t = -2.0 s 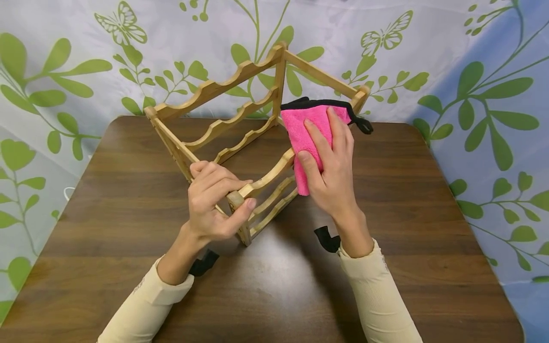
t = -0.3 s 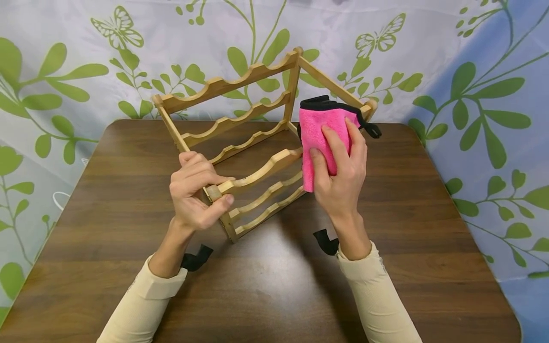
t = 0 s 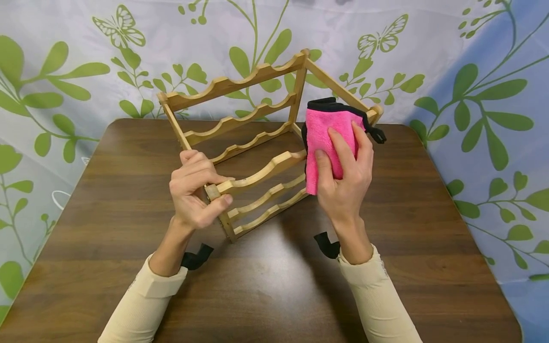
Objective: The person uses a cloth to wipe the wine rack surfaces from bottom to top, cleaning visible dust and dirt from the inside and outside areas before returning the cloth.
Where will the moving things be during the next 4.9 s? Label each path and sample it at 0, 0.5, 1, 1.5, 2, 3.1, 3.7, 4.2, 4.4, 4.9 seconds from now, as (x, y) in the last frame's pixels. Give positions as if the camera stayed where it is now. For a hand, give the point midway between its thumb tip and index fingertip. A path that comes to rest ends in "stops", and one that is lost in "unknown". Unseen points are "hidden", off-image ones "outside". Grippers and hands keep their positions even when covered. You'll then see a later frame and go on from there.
pink cloth with black trim: (335, 135) (343, 140) (344, 140) (352, 139) (356, 140) (334, 156) (340, 159) (322, 160) (295, 166) (213, 163)
left hand: (233, 190) (230, 190) (226, 189) (221, 189) (220, 186) (191, 158) (183, 142) (181, 141) stops
right hand: (330, 139) (342, 139) (347, 138) (357, 138) (363, 138) (343, 146) (350, 153) (329, 159) (295, 169) (210, 178)

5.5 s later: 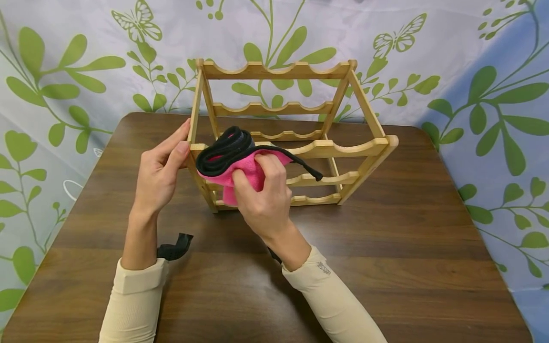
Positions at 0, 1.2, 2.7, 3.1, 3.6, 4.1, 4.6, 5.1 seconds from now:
pink cloth with black trim: (238, 165) (303, 163) (349, 163) (352, 164) (326, 174) (246, 189) (219, 190) (228, 188)
left hand: (192, 132) (192, 132) (184, 124) (185, 123) (186, 124) stops
right hand: (242, 172) (300, 169) (349, 165) (355, 164) (333, 178) (252, 198) (231, 197) (239, 195)

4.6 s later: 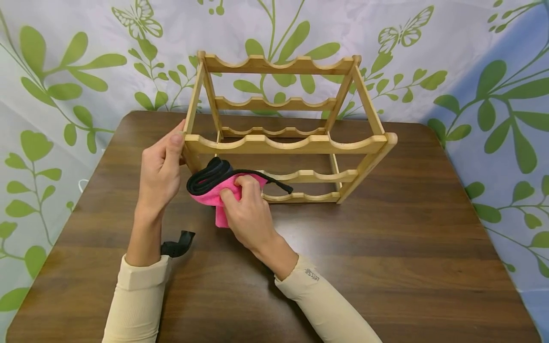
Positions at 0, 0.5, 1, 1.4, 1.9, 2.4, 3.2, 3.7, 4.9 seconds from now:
pink cloth with black trim: (220, 189) (229, 187) (242, 187) (244, 186) (263, 187) (276, 187) (290, 187) (297, 188) (334, 188)
right hand: (233, 196) (241, 194) (251, 195) (256, 193) (272, 195) (286, 194) (299, 196) (307, 198) (345, 199)

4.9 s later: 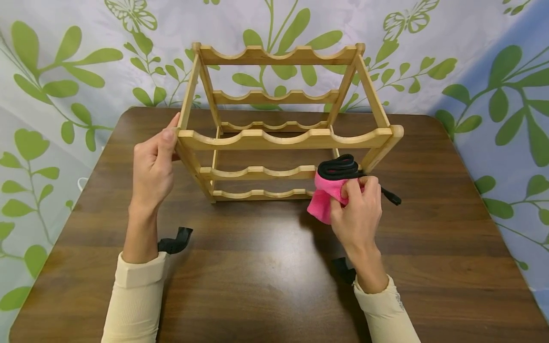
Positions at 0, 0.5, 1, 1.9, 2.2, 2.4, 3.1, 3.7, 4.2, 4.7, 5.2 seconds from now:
pink cloth with black trim: (336, 185) (313, 192) (212, 186) (205, 157) (216, 158) (222, 158) (236, 160) (251, 160) (265, 159) (289, 158) (308, 160)
right hand: (348, 196) (326, 197) (230, 199) (219, 165) (232, 166) (237, 167) (249, 169) (263, 166) (275, 164) (299, 164) (317, 164)

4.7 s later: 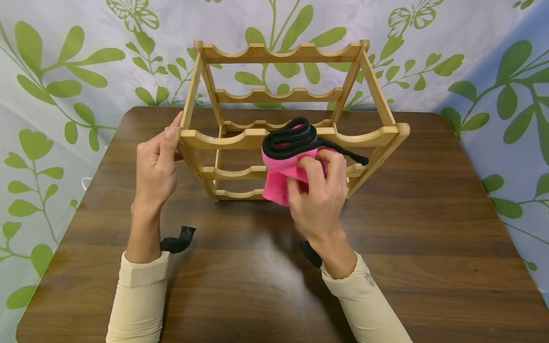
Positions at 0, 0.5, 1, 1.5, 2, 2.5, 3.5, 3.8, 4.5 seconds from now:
pink cloth with black trim: (293, 157) (312, 159) (336, 162) (360, 160) (319, 184) (258, 192) (284, 185) (292, 184) (310, 185)
right hand: (303, 163) (322, 164) (348, 164) (373, 164) (333, 192) (273, 200) (297, 192) (306, 191) (324, 193)

